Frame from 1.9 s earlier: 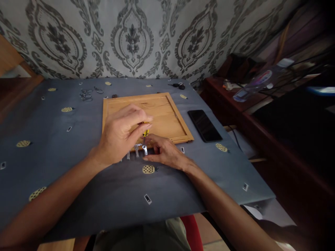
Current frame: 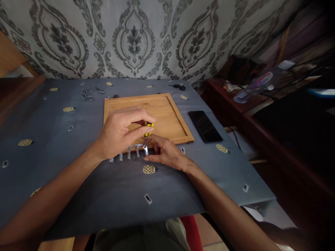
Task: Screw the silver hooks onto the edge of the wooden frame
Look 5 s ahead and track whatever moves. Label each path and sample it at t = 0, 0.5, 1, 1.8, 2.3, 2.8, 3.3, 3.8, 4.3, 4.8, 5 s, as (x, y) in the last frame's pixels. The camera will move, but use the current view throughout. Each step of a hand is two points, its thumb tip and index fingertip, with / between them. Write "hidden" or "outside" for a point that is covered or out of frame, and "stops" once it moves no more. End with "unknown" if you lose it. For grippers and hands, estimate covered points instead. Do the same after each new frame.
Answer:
left hand: (152, 126)/(156, 126) (153, 126)/(155, 124) (153, 125)/(158, 126) (151, 123)/(153, 121) (152, 124)/(155, 124) (152, 125)/(154, 124) (151, 123)/(156, 121) (153, 124)/(155, 125) (156, 125)/(155, 124) (150, 123)/(154, 121) (151, 124)/(153, 120)

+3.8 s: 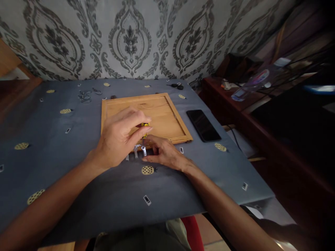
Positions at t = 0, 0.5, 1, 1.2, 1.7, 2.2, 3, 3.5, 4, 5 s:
yellow and black screwdriver: (145, 132) (145, 131) (145, 131) (145, 131) (146, 132) (146, 131) (146, 133) (146, 133) (141, 125) (146, 133)
left hand: (149, 124)/(151, 126) (152, 125)/(151, 125) (147, 124)/(150, 122) (148, 125)/(150, 121) (149, 124)/(151, 120) (147, 124)/(152, 121) (148, 125)/(152, 124) (150, 126)/(155, 125) (143, 115)/(147, 111) (149, 126)/(152, 123)

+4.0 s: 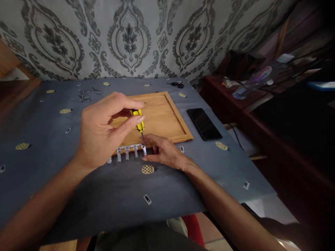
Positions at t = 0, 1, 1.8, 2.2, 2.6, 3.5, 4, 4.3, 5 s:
yellow and black screwdriver: (140, 124) (146, 132) (147, 132) (148, 132) (148, 132) (149, 132) (145, 126) (144, 129) (146, 130)
left hand: (142, 114)/(146, 110) (149, 125)/(151, 122) (149, 124)/(152, 122) (149, 124)/(153, 123) (150, 123)/(154, 123) (151, 123)/(156, 125) (144, 116)/(152, 115) (146, 120)/(151, 119) (148, 121)/(153, 120)

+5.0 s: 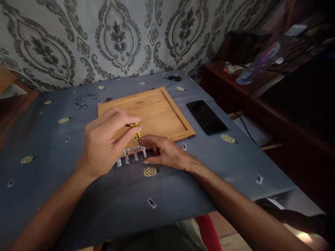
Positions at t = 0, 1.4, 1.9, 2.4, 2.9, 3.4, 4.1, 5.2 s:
yellow and black screwdriver: (138, 135) (141, 135) (140, 134) (139, 134) (140, 136) (141, 136) (140, 137) (144, 135)
left hand: (139, 125)/(143, 124) (140, 127)/(148, 126) (138, 125)/(146, 125) (139, 125)/(145, 125) (139, 127)/(146, 125) (139, 127)/(146, 126) (141, 127)/(145, 126) (144, 133)/(148, 131)

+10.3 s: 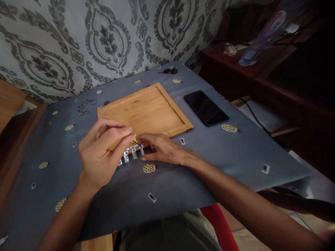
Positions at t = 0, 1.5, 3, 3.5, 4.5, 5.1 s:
left hand: (131, 132)/(136, 132) (129, 133)/(135, 134) (130, 134)/(134, 132) (132, 136)/(135, 129) (132, 138)/(141, 135) (120, 133)/(123, 127)

